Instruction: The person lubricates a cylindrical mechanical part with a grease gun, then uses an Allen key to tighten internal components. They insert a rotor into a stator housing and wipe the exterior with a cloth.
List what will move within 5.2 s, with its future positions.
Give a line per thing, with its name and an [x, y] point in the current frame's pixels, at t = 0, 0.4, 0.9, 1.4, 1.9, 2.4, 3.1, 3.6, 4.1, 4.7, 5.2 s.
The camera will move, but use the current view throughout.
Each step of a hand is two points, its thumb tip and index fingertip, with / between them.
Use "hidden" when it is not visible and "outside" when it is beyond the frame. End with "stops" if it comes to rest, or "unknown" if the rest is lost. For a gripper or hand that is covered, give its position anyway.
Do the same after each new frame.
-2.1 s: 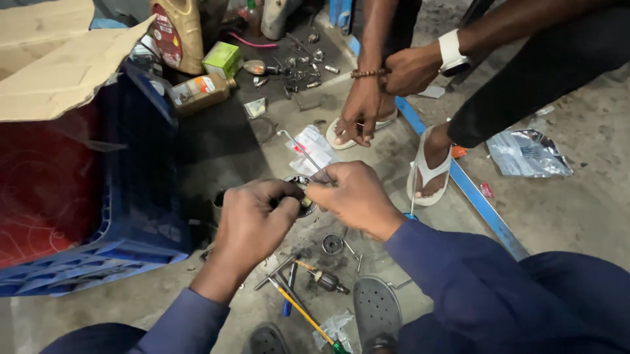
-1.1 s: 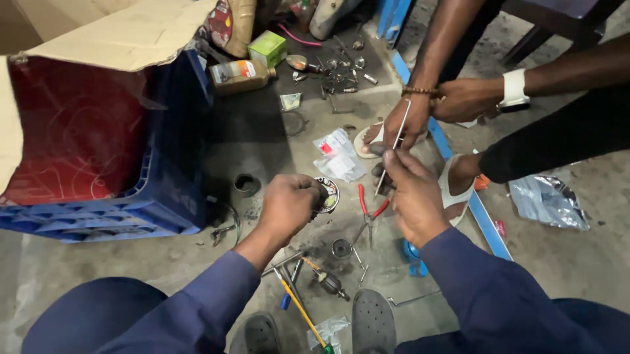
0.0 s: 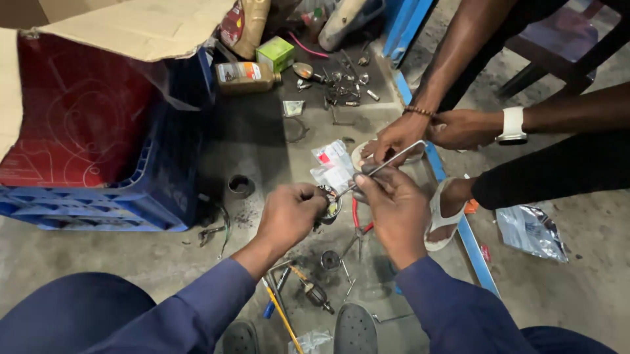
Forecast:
metal Allen key: [384, 165] [377, 165] [377, 164] [377, 165] [373, 163] [374, 160] [380, 157] [381, 155] [385, 151] [387, 139] [386, 137]
left hand: [321, 200]/[323, 205] [321, 201]/[323, 205] [323, 201]/[324, 204] [323, 201]/[322, 204] [323, 200]/[325, 202] [322, 201]/[311, 196] [320, 200]/[303, 186] [320, 199]/[317, 191] [321, 201]/[316, 193] stops
right hand: [361, 181]/[364, 170] [353, 183]/[358, 172] [346, 187]/[356, 176] [344, 187]/[353, 177] [344, 185]/[355, 171] [345, 184]/[352, 174] [346, 184]/[357, 167] [345, 185]/[355, 177] [346, 186]/[348, 172] [344, 187]/[353, 170] [360, 259]/[370, 253]

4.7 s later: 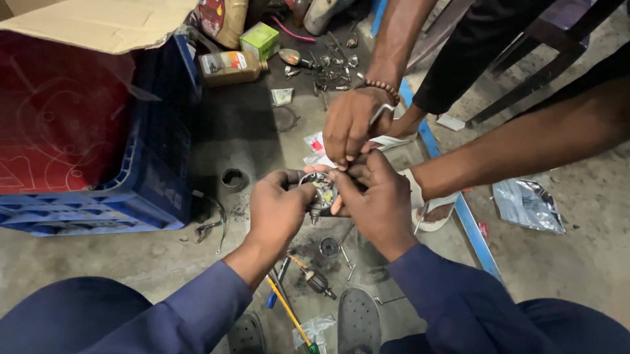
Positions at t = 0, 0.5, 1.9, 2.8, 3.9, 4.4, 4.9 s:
motor rotor with shaft: [317, 281] [317, 281] [389, 189] [340, 182] [334, 180] [329, 181] [326, 182]
right hand: [334, 174]/[342, 156] [354, 247]/[365, 240] [388, 219]/[378, 173] [340, 198]/[350, 166] [333, 193]/[347, 165] [329, 195]/[333, 167] [330, 193]/[330, 169]

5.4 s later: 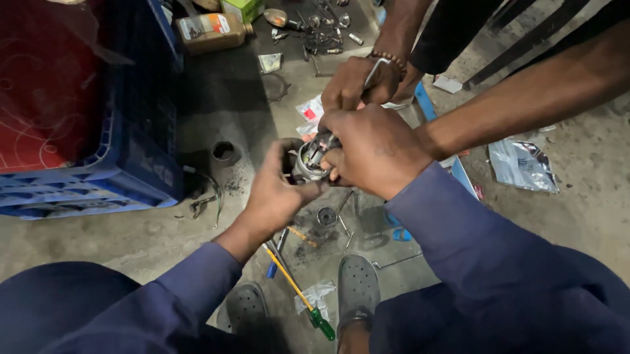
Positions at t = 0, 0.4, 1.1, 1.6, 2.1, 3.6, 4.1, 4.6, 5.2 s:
round metal motor end cap: [310, 165] [313, 168] [315, 166] [319, 165] [319, 163] [323, 163] [316, 162] [322, 166] [323, 169]
motor rotor with shaft: [321, 148] [323, 147] [323, 150] [330, 149] [329, 150] [332, 145] [322, 145] [350, 155] [348, 157]
left hand: [321, 185]/[304, 147] [327, 188]/[305, 150] [331, 184]/[308, 147] [333, 183]/[310, 148] [333, 182]/[310, 145] [332, 182]/[311, 145] [327, 185]/[309, 144] [329, 192]/[315, 144] [332, 193]/[316, 147]
right hand: [328, 158]/[331, 132] [326, 157]/[338, 140] [323, 140]/[349, 109] [342, 135]/[354, 125] [329, 125]/[361, 119] [364, 143]/[362, 145] [363, 131]/[343, 142] [390, 156]/[376, 126] [382, 159]/[390, 143]

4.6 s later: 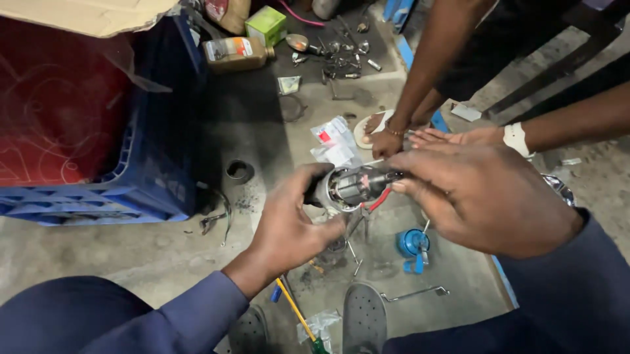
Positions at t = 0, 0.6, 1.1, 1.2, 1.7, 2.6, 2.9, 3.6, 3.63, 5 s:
round metal motor end cap: [335, 192] [336, 195] [336, 195] [336, 194] [338, 193] [337, 191] [336, 195] [359, 221] [359, 219] [346, 208]
motor rotor with shaft: [364, 184] [361, 185] [360, 183] [360, 182] [366, 189] [366, 184] [362, 186] [371, 199] [370, 197] [361, 188]
left hand: [341, 218]/[329, 169] [343, 220]/[329, 173] [342, 220]/[332, 175] [342, 220]/[332, 175] [344, 218]/[332, 173] [343, 217]/[329, 173] [342, 220]/[331, 175] [351, 246]/[358, 190] [351, 245]/[359, 190] [355, 237]/[346, 184]
right hand: [405, 189]/[392, 158] [396, 190]/[405, 174] [382, 179]/[398, 167] [385, 182]/[386, 152] [387, 190]/[411, 181] [395, 203]/[417, 178] [388, 198]/[393, 173] [395, 177]/[372, 160] [394, 177]/[374, 161] [385, 182]/[368, 152]

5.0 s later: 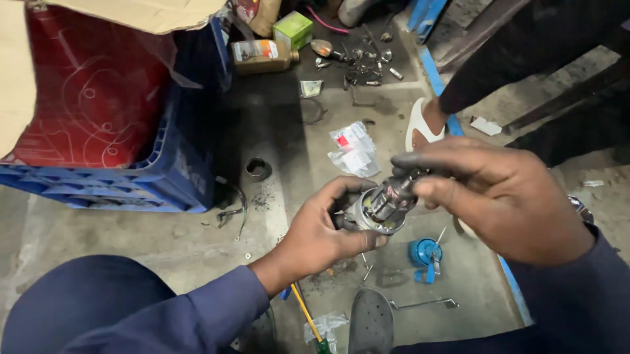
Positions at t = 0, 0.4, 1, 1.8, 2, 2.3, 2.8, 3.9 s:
round metal motor end cap: [375, 213] [373, 211] [372, 209] [371, 204] [375, 201] [374, 197] [378, 197] [324, 236]
motor rotor with shaft: [394, 196] [389, 195] [389, 193] [390, 183] [395, 180] [392, 171] [409, 175] [342, 214]
left hand: [383, 243]/[376, 190] [380, 241]/[373, 188] [378, 236]/[371, 186] [376, 230]/[372, 181] [379, 229]/[376, 178] [383, 222]/[372, 169] [312, 152]/[342, 153] [303, 188]/[352, 207]
right hand: [422, 192]/[406, 161] [412, 193]/[407, 159] [415, 180]/[408, 163] [417, 217]/[408, 148] [404, 241]/[387, 179] [385, 236]/[380, 180] [383, 237]/[386, 180] [325, 276]/[336, 206]

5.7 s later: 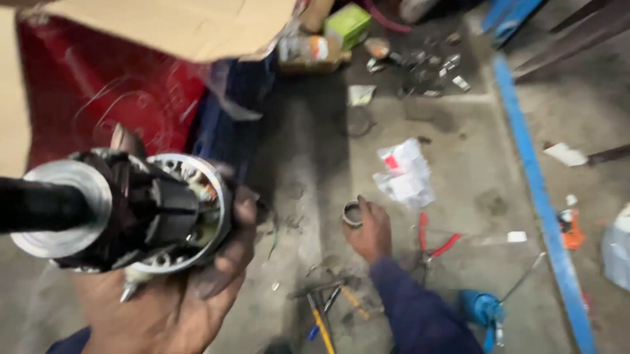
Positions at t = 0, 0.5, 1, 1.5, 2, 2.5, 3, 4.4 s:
round metal motor end cap: [187, 216] [224, 252] [346, 344] outside outside outside outside outside
motor rotor with shaft: [103, 209] [213, 222] [402, 316] [463, 333] outside outside outside outside
cylindrical metal stator housing: [354, 213] [388, 216] outside outside outside outside outside outside
left hand: [104, 318]/[196, 305] [160, 184]/[240, 200] [296, 256]/[406, 297] [369, 273]/[469, 327] [419, 301]/outside [404, 317]/outside outside outside
right hand: [348, 221]/[362, 196] [422, 221]/[400, 197] outside unknown

